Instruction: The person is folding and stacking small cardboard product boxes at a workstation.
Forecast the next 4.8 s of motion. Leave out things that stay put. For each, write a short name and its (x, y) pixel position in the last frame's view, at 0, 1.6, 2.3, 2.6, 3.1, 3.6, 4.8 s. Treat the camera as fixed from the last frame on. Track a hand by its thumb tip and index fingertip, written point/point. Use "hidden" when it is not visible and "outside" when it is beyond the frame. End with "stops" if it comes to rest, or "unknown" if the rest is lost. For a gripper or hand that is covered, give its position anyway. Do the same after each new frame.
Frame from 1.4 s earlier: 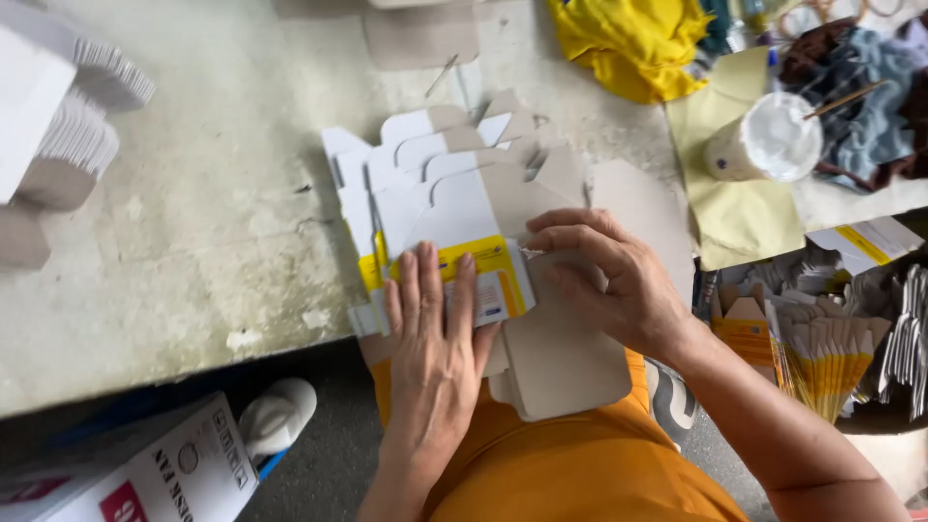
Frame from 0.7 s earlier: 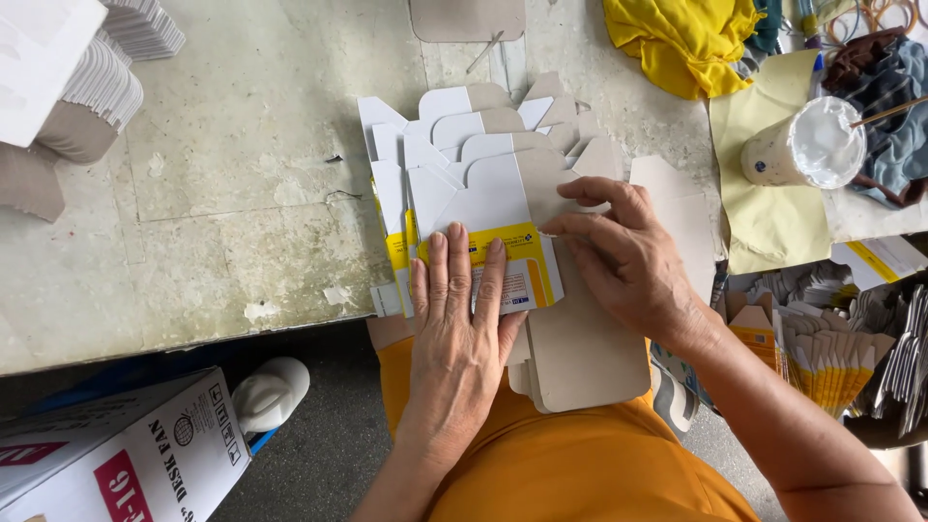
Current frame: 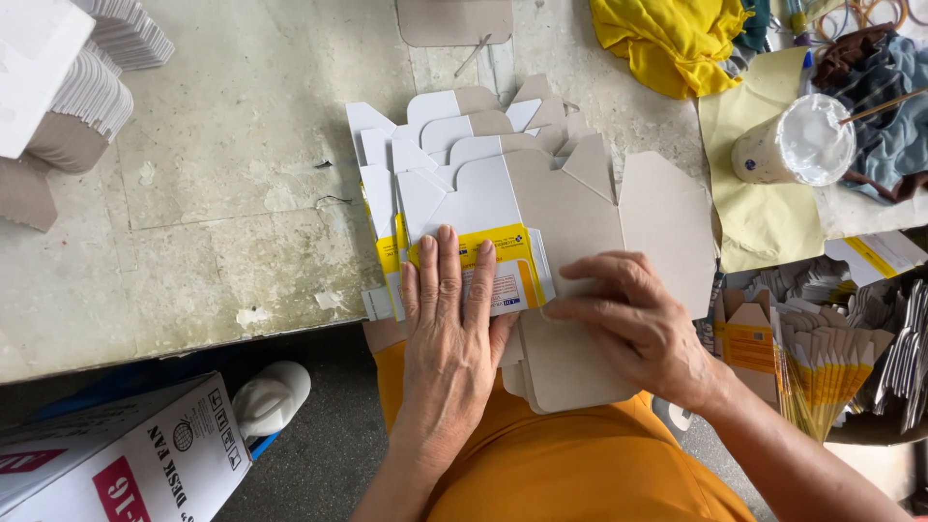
white and yellow cardboard box blank: (542, 264) (527, 266) (513, 263) hidden hidden hidden hidden
white and yellow cardboard box blank: hidden hidden hidden (526, 228) (521, 241) (544, 241) (541, 247)
left hand: (517, 314)/(486, 247) (488, 310)/(529, 270) (472, 304)/(517, 263) (479, 314)/(477, 289) (454, 337)/(421, 277) (504, 286)/(465, 226) (510, 288)/(468, 226)

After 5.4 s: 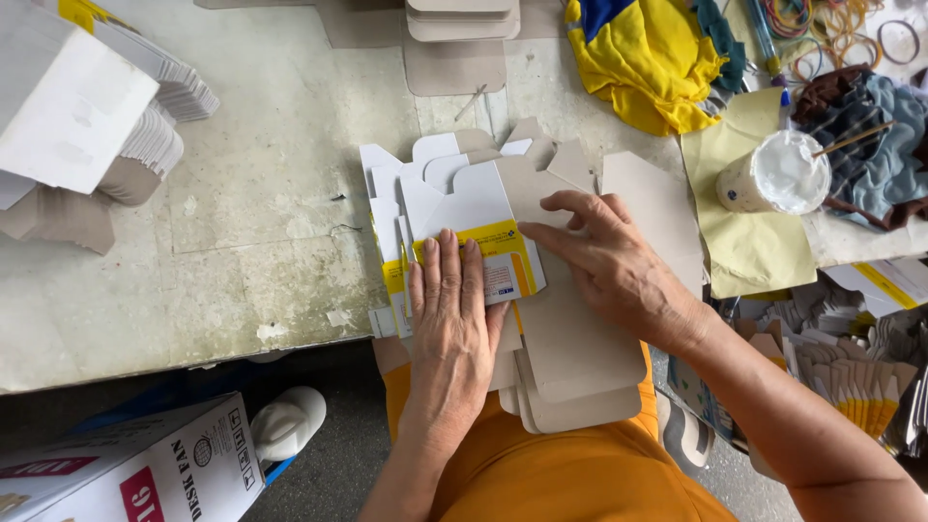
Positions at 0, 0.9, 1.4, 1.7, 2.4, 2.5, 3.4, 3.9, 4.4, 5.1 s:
white and yellow cardboard box blank: (539, 264) (535, 288) (519, 279) (521, 280) (520, 286) (521, 286) hidden hidden hidden hidden
white and yellow cardboard box blank: hidden hidden hidden hidden outside outside (516, 276) (516, 275) (532, 265) (531, 267)
left hand: (508, 300)/(468, 243) (508, 337)/(483, 279) (508, 339)/(476, 274) (506, 338)/(476, 275) (512, 345)/(521, 284) (510, 342)/(520, 282) (512, 352)/(497, 329) (433, 359)/(392, 300) (498, 308)/(467, 249) (505, 308)/(473, 254)
right hand: (571, 253)/(526, 227) (656, 296)/(725, 165) (548, 277)/(559, 219) (542, 285)/(543, 233) (475, 22)/outside (472, 20)/outside (618, 383)/(562, 296) (526, 319)/(530, 246) (555, 283)/(606, 190) (550, 263)/(520, 233)

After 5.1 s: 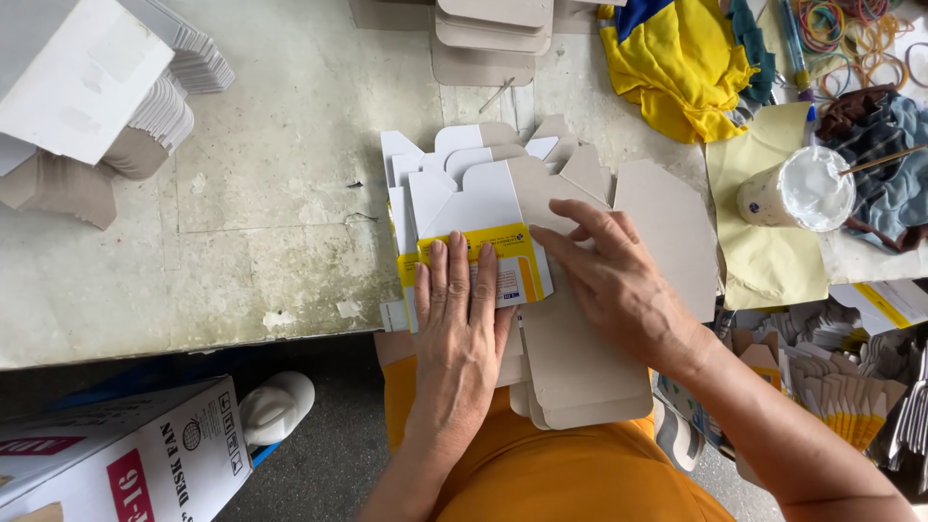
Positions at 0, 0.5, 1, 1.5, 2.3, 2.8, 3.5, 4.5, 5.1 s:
left hand: (516, 307)/(487, 251) (510, 302)/(483, 248) (509, 306)/(485, 248) (509, 303)/(488, 243) (522, 308)/(492, 249) (522, 306)/(491, 249) (509, 311)/(493, 250) (505, 301)/(532, 268) (419, 347)/(418, 318)
right hand: (565, 264)/(538, 231) (571, 283)/(536, 233) (853, 241)/(816, 194) (733, 244)/(732, 203) (592, 287)/(554, 272) (623, 318)/(579, 293) (579, 290)/(657, 173) (565, 269)/(586, 200) (569, 273)/(593, 207)

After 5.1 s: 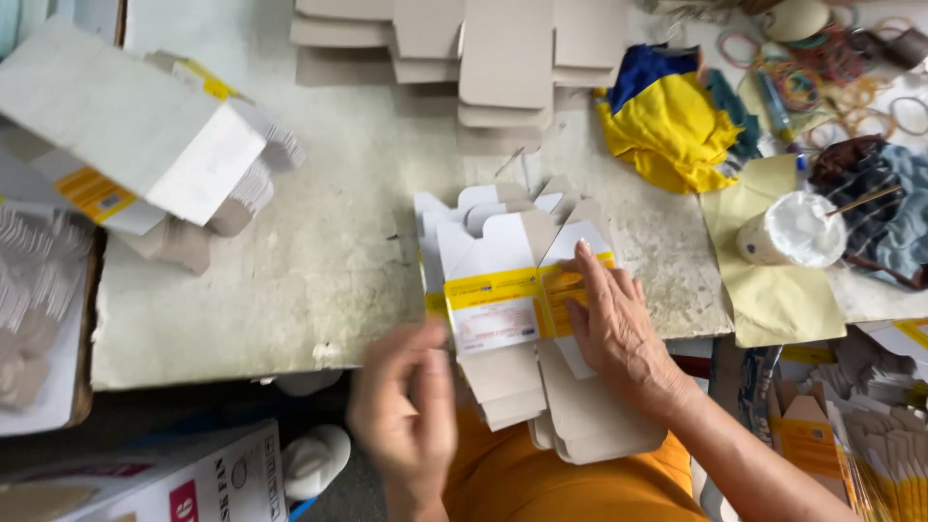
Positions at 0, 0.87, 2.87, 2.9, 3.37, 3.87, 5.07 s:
white and yellow cardboard box blank: (539, 302) (540, 291) (524, 303) (523, 302) (515, 303) (539, 324) hidden
white and yellow cardboard box blank: (496, 35) (496, 35) (496, 35) (496, 35) (496, 35) (496, 35) (540, 327)
left hand: (436, 350)/(433, 323) (549, 335)/(549, 292) (529, 345)/(529, 301) (528, 344)/(528, 301) (517, 348)/(522, 307) (538, 355)/(543, 315) (547, 350)/(530, 303)
right hand: (577, 303)/(587, 241) outside unknown

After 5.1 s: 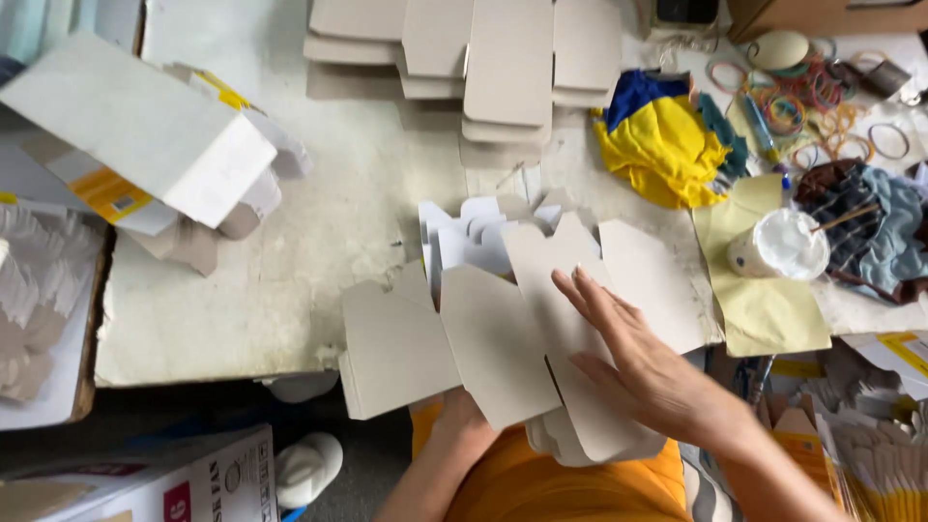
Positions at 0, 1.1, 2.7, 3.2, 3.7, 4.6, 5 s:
white and yellow cardboard box blank: (539, 331) (563, 308) (553, 300) (547, 299) (551, 294) stops
left hand: (543, 358)/(527, 313) (526, 341)/(503, 284) (510, 313)/(509, 285) (517, 318)/(495, 267) (501, 302)/(484, 282) (524, 326)/(506, 280) (527, 330)/(507, 283)
right hand: (577, 372)/(573, 281) (527, 491)/(506, 454) unknown

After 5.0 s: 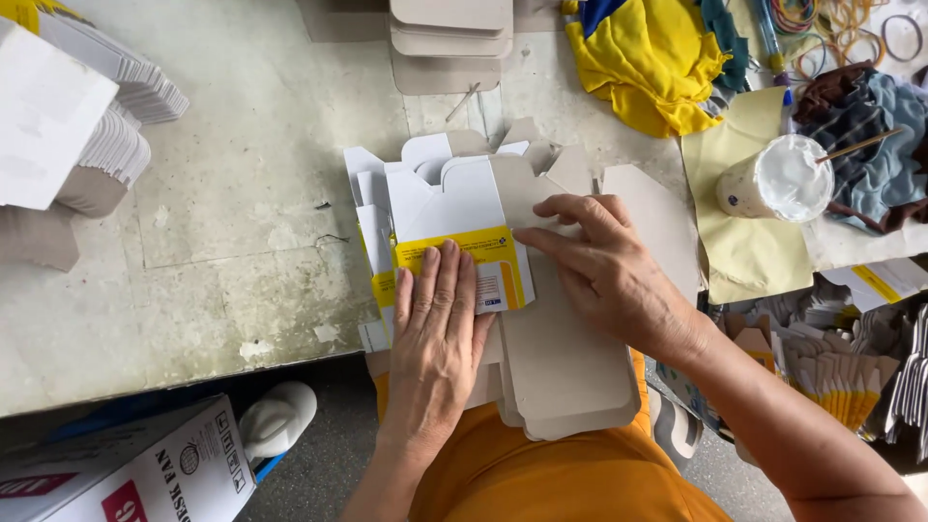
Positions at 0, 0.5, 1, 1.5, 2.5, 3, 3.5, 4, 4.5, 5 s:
white and yellow cardboard box blank: (531, 273) (531, 273) (535, 273) (532, 275) (514, 272) (508, 278) (501, 272) hidden hidden hidden
white and yellow cardboard box blank: (450, 10) (450, 10) (450, 10) (450, 10) (450, 10) (450, 10) (480, 154) (505, 272) (537, 257) (534, 272)
left hand: (493, 314)/(468, 260) (494, 315)/(469, 261) (496, 313)/(469, 263) (493, 314)/(467, 262) (462, 314)/(490, 269) (469, 313)/(513, 279) (460, 313)/(506, 280) (470, 331)/(468, 314) (465, 308)/(441, 241) (505, 312)/(486, 249)
right hand: (561, 257)/(523, 233) (563, 273)/(520, 242) (581, 271)/(531, 241) (712, 268)/(755, 201) (550, 278)/(549, 226) (443, 77)/outside unknown

